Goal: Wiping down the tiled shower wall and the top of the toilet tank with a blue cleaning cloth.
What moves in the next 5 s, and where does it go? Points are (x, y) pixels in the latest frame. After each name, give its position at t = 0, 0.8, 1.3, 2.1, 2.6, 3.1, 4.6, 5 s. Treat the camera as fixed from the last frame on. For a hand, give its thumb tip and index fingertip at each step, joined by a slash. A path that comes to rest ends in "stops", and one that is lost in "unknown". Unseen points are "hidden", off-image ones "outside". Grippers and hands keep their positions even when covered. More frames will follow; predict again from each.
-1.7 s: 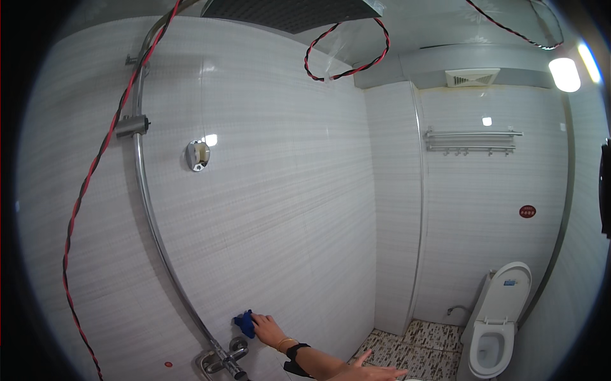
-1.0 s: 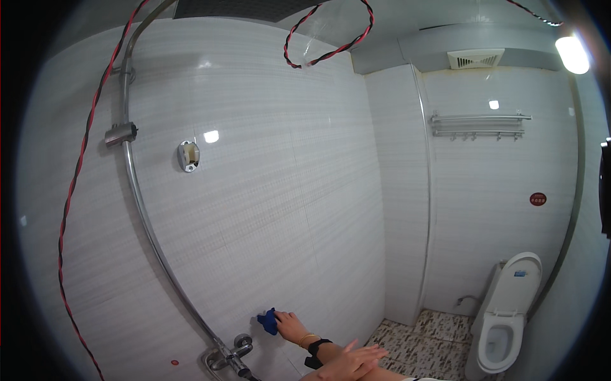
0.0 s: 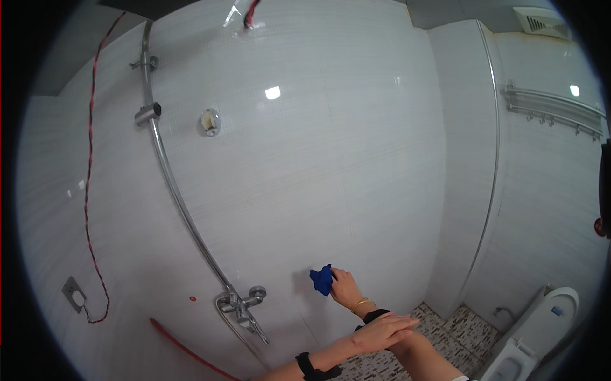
blue cleaning cloth: (322, 279) (305, 256) (282, 233) (343, 236) (356, 183) (357, 222) (376, 207) (404, 152)
left hand: (409, 331)/(417, 319) (305, 281)/(296, 263) (292, 250)/(272, 235) (357, 251)/(338, 236) (370, 204)/(352, 184) (367, 242)/(355, 221) (391, 234)/(379, 211) (415, 177)/(412, 159)
right hand: (332, 286)/(328, 274) (305, 264)/(309, 250) (273, 244)/(270, 231) (343, 247)/(337, 238) (354, 196)/(352, 185) (358, 229)/(354, 225) (377, 220)/(373, 211) (397, 174)/(401, 161)

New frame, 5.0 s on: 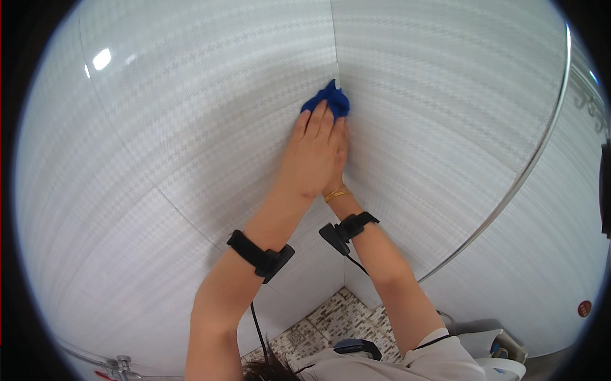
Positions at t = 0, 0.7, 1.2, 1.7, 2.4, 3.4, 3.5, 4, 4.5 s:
blue cleaning cloth: (327, 103) (283, 225) (290, 192) (239, 215) (244, 255) (228, 276) (229, 294) (181, 287) (182, 316)
left hand: (340, 153)/(338, 118) (297, 252)/(295, 229) (301, 228)/(294, 204) (274, 239)/(238, 224) (253, 265)/(239, 261) (236, 280)/(217, 283) (235, 297)/(219, 303) (186, 289)/(164, 300) (182, 318)/(171, 326)
right hand: (308, 142)/(321, 119) (282, 241)/(281, 227) (276, 218)/(288, 193) (242, 227)/(240, 222) (268, 261)/(256, 260) (253, 279)/(238, 277) (252, 295)/(238, 295) (219, 294)/(201, 287) (210, 320)/(196, 317)

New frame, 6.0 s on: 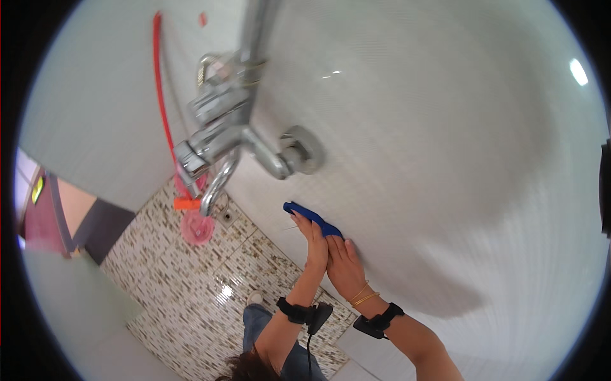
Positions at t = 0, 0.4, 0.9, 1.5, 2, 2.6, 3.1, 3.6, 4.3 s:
blue cleaning cloth: (314, 219) (383, 240) (433, 298) (484, 348) hidden outside outside outside outside
left hand: (313, 223)/(298, 212) (390, 250)/(362, 224) (442, 306)/(427, 289) (483, 353)/(491, 349) outside outside/(507, 380) outside/(527, 374) outside/(507, 377) outside
right hand: (328, 260)/(327, 240) (381, 282)/(388, 264) (423, 321)/(432, 311) (460, 354)/(470, 346) unknown

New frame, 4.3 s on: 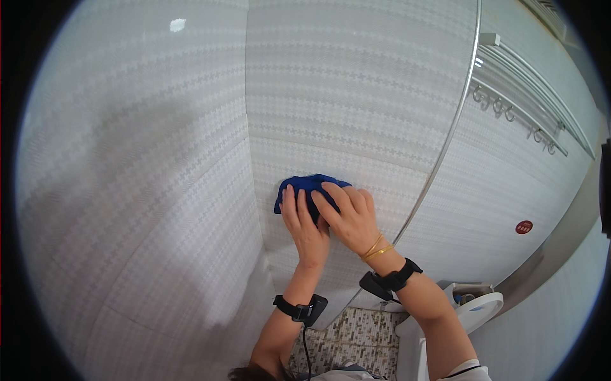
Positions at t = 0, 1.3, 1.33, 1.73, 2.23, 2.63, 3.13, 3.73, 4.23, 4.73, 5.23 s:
blue cleaning cloth: (311, 191) (339, 226) (345, 220) (348, 237) (333, 270) (308, 225) (304, 288) (359, 261) (358, 262) (375, 230) (373, 242)
left hand: (319, 208)/(302, 191) (351, 238)/(328, 225) (360, 234)/(335, 217) (358, 248)/(342, 231) (342, 279)/(327, 270) (322, 238)/(297, 221) (315, 294)/(300, 287) (365, 269)/(358, 258) (363, 285)/(362, 267) (367, 264)/(362, 252) (375, 238)/(377, 232)
right hand: (327, 210)/(318, 195) (360, 251)/(350, 235) (369, 244)/(360, 226) (366, 260)/(358, 247) (355, 288)/(341, 277) (328, 252)/(314, 234) (323, 299)/(308, 290) (371, 283)/(369, 270) (366, 285)/(371, 260) (365, 250)/(383, 223) (371, 254)/(382, 232)

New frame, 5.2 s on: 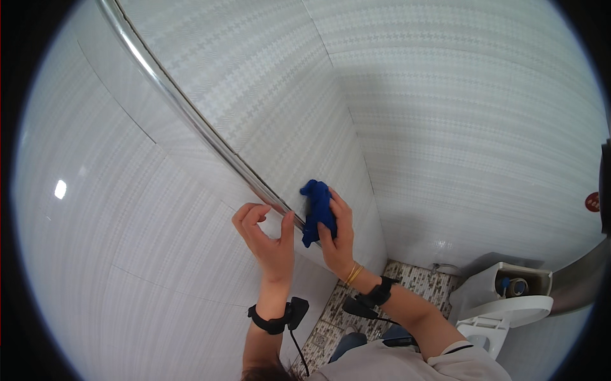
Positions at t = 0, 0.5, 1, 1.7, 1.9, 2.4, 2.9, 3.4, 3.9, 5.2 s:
blue cleaning cloth: (318, 211) (319, 210) (318, 207) (309, 210) (299, 214) (298, 214) (296, 216) (296, 217) (297, 223) (293, 222)
left hand: (285, 212)/(269, 207) (281, 197)/(262, 198) (276, 198)/(259, 196) (266, 204)/(258, 195) (264, 207)/(260, 197) (261, 207)/(258, 198) (263, 208)/(260, 199) stops
right hand: (321, 225)/(329, 199) (320, 223)/(329, 198) (322, 220)/(328, 195) (303, 193)/(308, 189) (288, 197)/(289, 191) (285, 197)/(285, 194) (286, 197)/(288, 194) (276, 190)/(291, 187) (282, 199)/(287, 193) (284, 196)/(287, 194)

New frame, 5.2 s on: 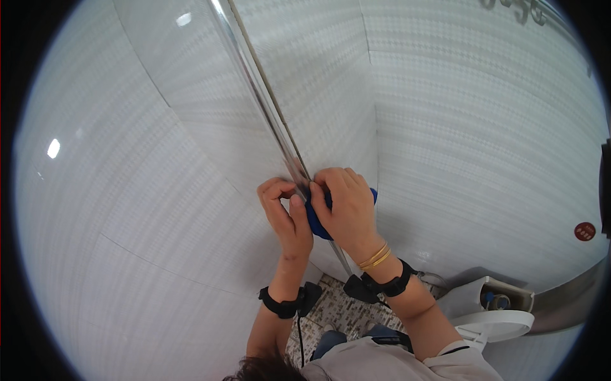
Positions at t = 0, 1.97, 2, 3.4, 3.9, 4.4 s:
blue cleaning cloth: (323, 212) (340, 203) (341, 194) (319, 199) (327, 170) (345, 108)
left hand: (296, 194)/(291, 184) (304, 195)/(297, 182) (304, 195)/(298, 182) (297, 210)/(278, 190) (304, 208)/(269, 181) (315, 204)/(282, 186)
right hand: (317, 184)/(321, 183) (354, 158)/(357, 157) (359, 151)/(360, 151) (307, 211)/(320, 183) (331, 167)/(341, 142) (345, 94)/(357, 76)

